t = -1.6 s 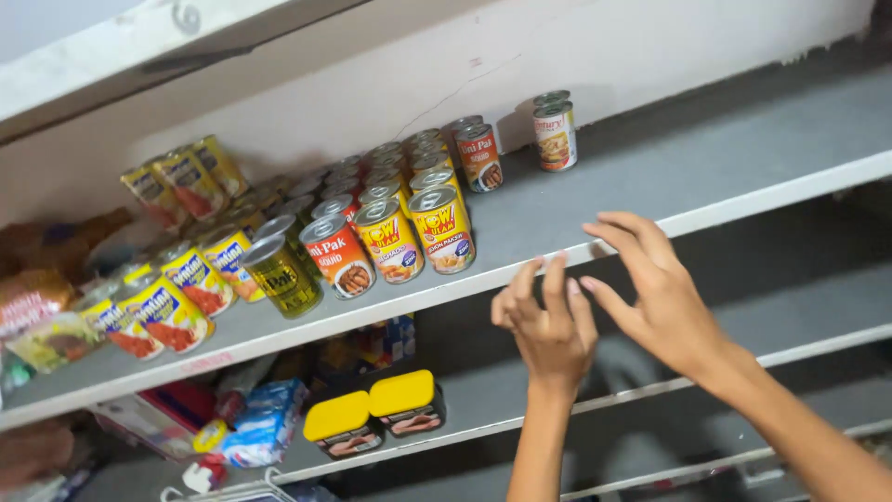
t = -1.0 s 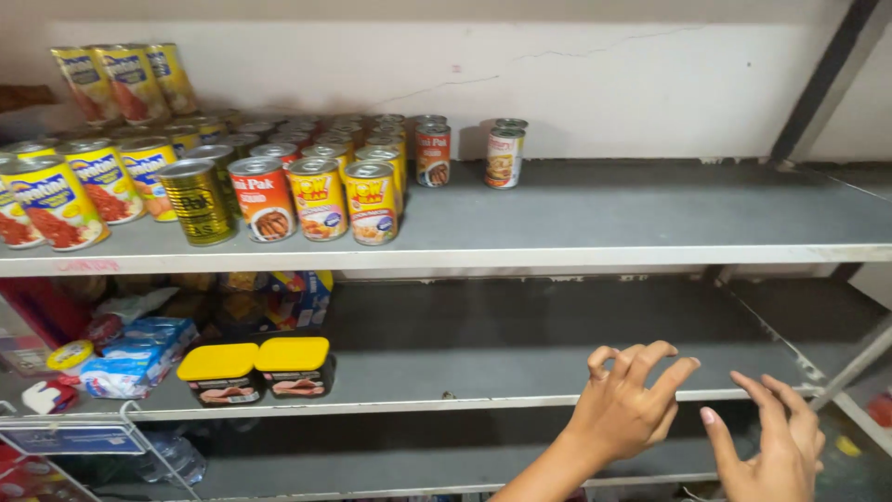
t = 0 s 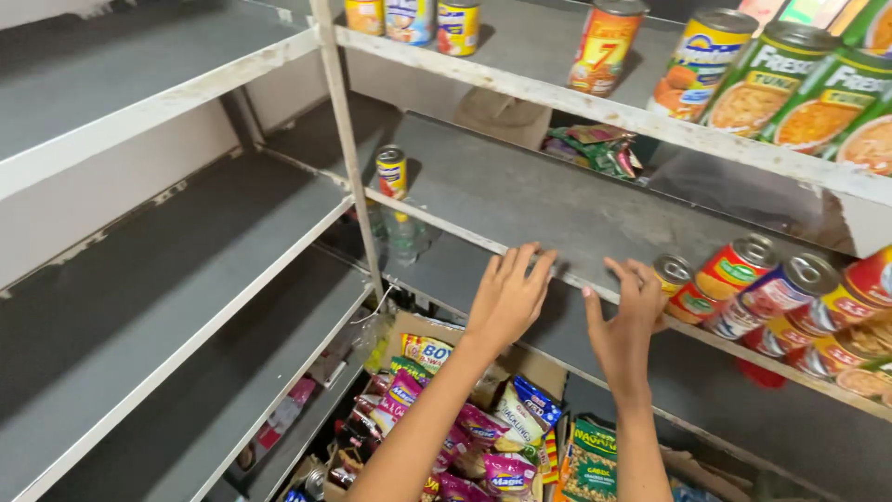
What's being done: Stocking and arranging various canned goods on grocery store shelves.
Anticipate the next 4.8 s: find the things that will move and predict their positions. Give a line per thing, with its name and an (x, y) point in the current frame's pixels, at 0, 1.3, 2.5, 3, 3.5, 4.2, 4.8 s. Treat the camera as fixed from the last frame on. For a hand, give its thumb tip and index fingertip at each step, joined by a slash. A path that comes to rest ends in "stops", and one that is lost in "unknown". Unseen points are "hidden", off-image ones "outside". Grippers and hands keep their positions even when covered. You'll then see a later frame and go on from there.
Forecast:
yellow Wow Ulam Afritada can: (670, 275) (670, 295) (248, 378) outside outside outside outside
left hand: (545, 278)/(550, 251) (647, 316)/(652, 273) (274, 360)/(319, 346) outside outside outside outside
right hand: (585, 290)/(608, 261) (648, 315)/(680, 277) (289, 426)/(272, 380) outside outside outside outside

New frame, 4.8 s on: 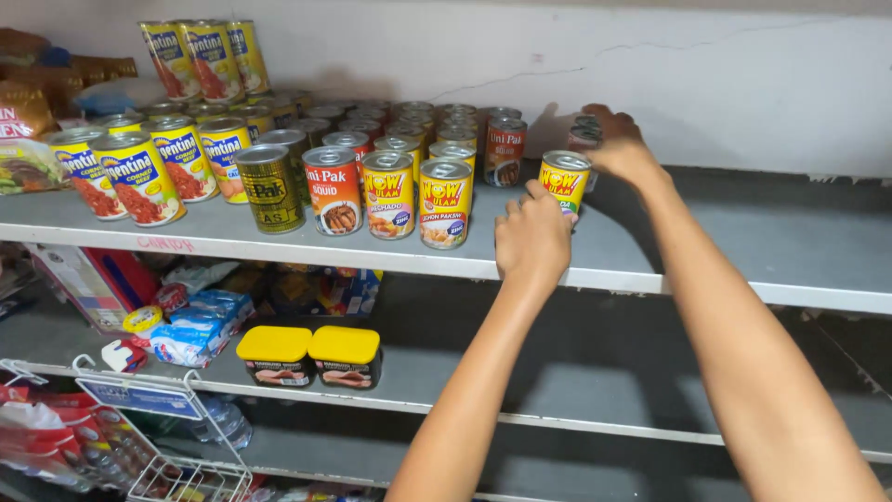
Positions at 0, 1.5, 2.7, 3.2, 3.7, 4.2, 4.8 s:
yellow Wow Ulam Afritada can: (563, 184) (555, 169) (553, 176) (554, 176) (564, 169) (542, 141) (538, 134)
white Century tuna can: (587, 151) (602, 167) (612, 165) stops
white Century tuna can with green rim: hidden (585, 126) (605, 128) (616, 130) (628, 133) stops
left hand: (575, 220)/(535, 196) (556, 219)/(524, 191) (551, 221)/(521, 189) (564, 220)/(529, 188) (569, 216)/(545, 187) (551, 209)/(538, 179) (545, 211)/(551, 203)
right hand: (568, 152)/(589, 107) (570, 137)/(603, 127) (589, 161)/(616, 92) (607, 115)/(616, 107) (565, 190)/(569, 180) (543, 170)/(560, 159) (536, 163)/(560, 156)

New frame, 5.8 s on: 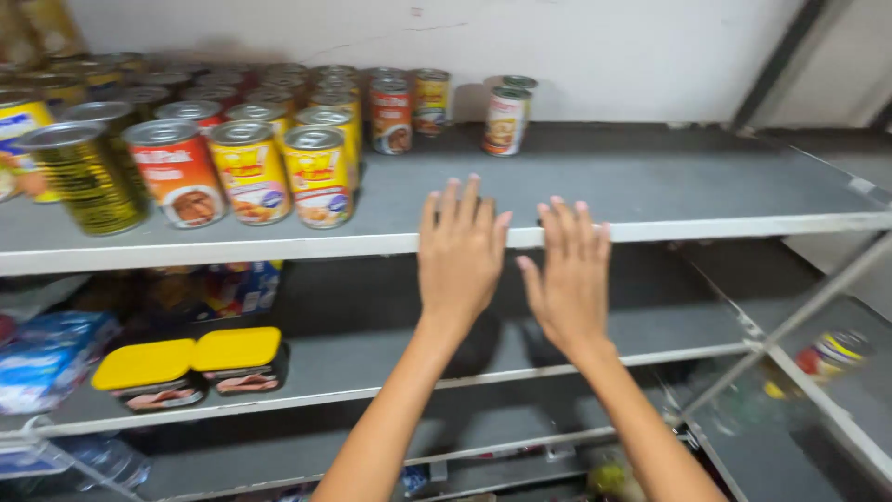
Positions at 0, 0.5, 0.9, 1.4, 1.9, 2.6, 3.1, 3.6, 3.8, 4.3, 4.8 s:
red San Marino can: hidden hidden outside outside outside outside outside outside (856, 460) (653, 300) (491, 172)
left hand: (508, 218)/(486, 203) (656, 378)/(645, 378) outside outside outside outside outside outside (805, 487)/(787, 394) (639, 325)/(613, 239) (497, 183)/(481, 143)
right hand: (521, 260)/(548, 208) (712, 418)/(716, 402) outside outside outside outside outside outside (818, 458)/(834, 422) (624, 314)/(648, 287) (489, 160)/(497, 128)

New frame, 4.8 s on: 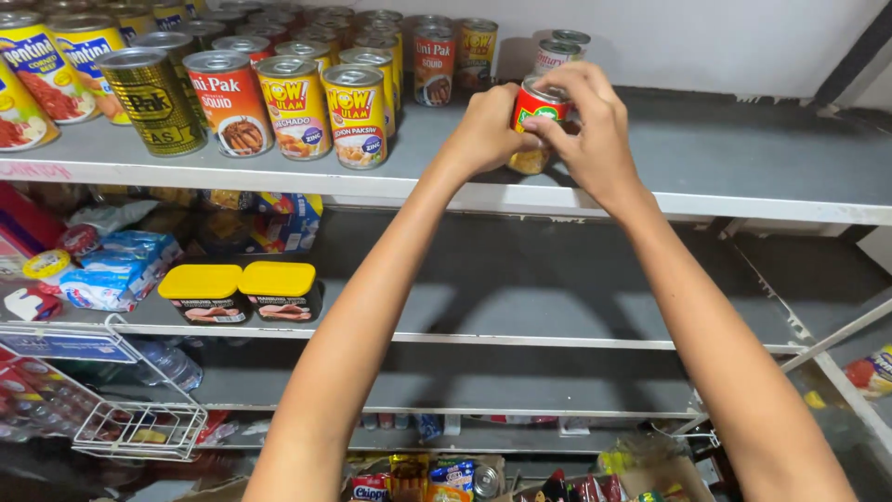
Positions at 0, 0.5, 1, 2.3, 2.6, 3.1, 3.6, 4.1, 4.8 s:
white Century tuna can: (555, 64) (555, 64) (540, 82) (573, 93) (568, 97) (561, 93) (561, 96) (564, 92) (592, 82)
red San Marino can: (537, 125) (508, 101) (498, 80) (531, 68) (528, 66) (518, 61) (516, 62) (520, 58) (534, 65)
left hand: (542, 141)/(529, 100) (523, 119)/(499, 96) (510, 105)/(476, 80) (532, 94)/(516, 68) (501, 98)/(506, 85) (502, 104)/(505, 95) (514, 113)/(514, 106) (524, 105)/(524, 99) (592, 143)/(601, 121)
right hand: (536, 113)/(547, 79) (580, 67)/(605, 37) (532, 57)/(533, 39) (549, 61)/(544, 48) (559, 47)/(552, 43) (545, 42)/(535, 38) (541, 44)/(532, 41) (535, 50)/(532, 32) (668, 116)/(669, 98)

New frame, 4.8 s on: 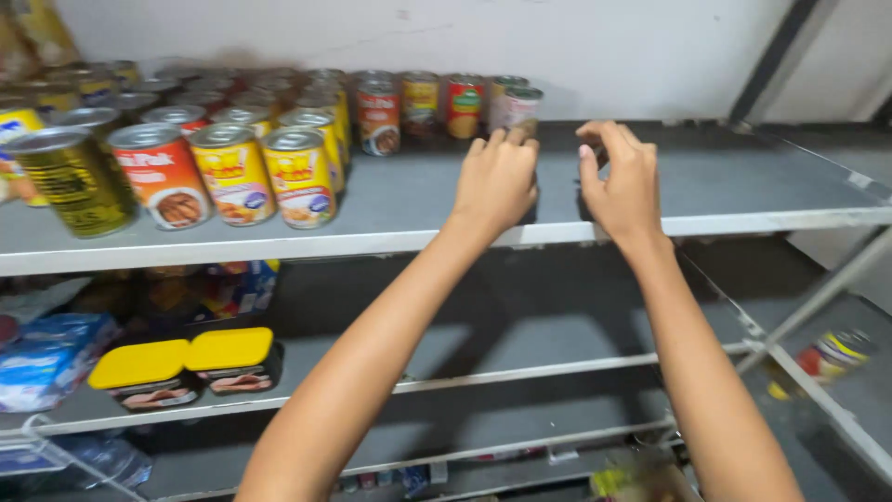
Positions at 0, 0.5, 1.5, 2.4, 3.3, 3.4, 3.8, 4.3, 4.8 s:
yellow Argentina Tocino can: hidden hidden outside outside outside outside (889, 319) (595, 243) (419, 219)
left hand: (522, 178)/(527, 158) (865, 286)/(826, 281) outside outside outside outside outside/(851, 274) (627, 265)/(567, 209) (455, 250)/(384, 182)
right hand: (585, 150)/(583, 135) outside outside outside outside outside outside (618, 275)/(619, 224) (411, 268)/(420, 227)

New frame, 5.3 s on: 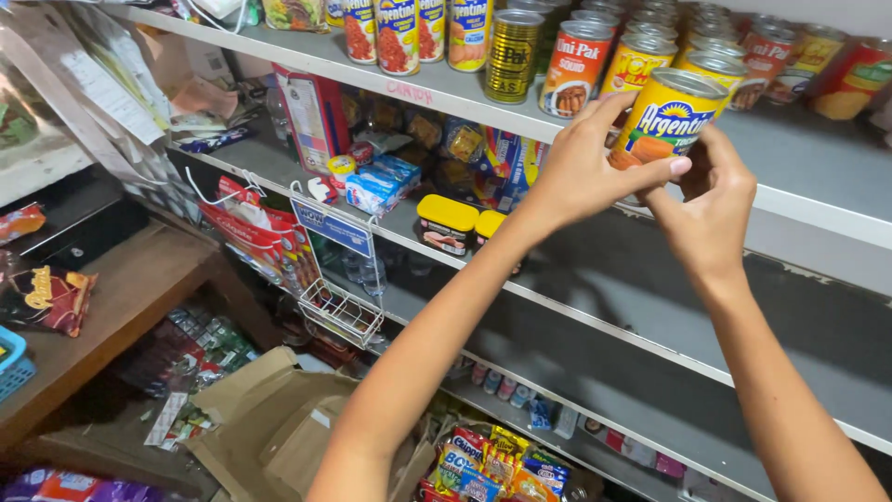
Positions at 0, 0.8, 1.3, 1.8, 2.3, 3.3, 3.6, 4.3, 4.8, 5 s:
yellow Argentina Tocino can: (665, 128) (425, 21) (430, 24) (432, 22) (416, 18) hidden hidden hidden hidden hidden
left hand: (679, 168)/(635, 91) (452, 54)/(410, 14) (448, 58)/(423, 27) (452, 54)/(428, 35) (440, 92)/(425, 45) outside outside unknown
right hand: (639, 171)/(663, 132) (427, 67)/(450, 18) (433, 68)/(457, 8) (441, 99)/(451, 41) (437, 135)/(439, 78) outside outside unknown

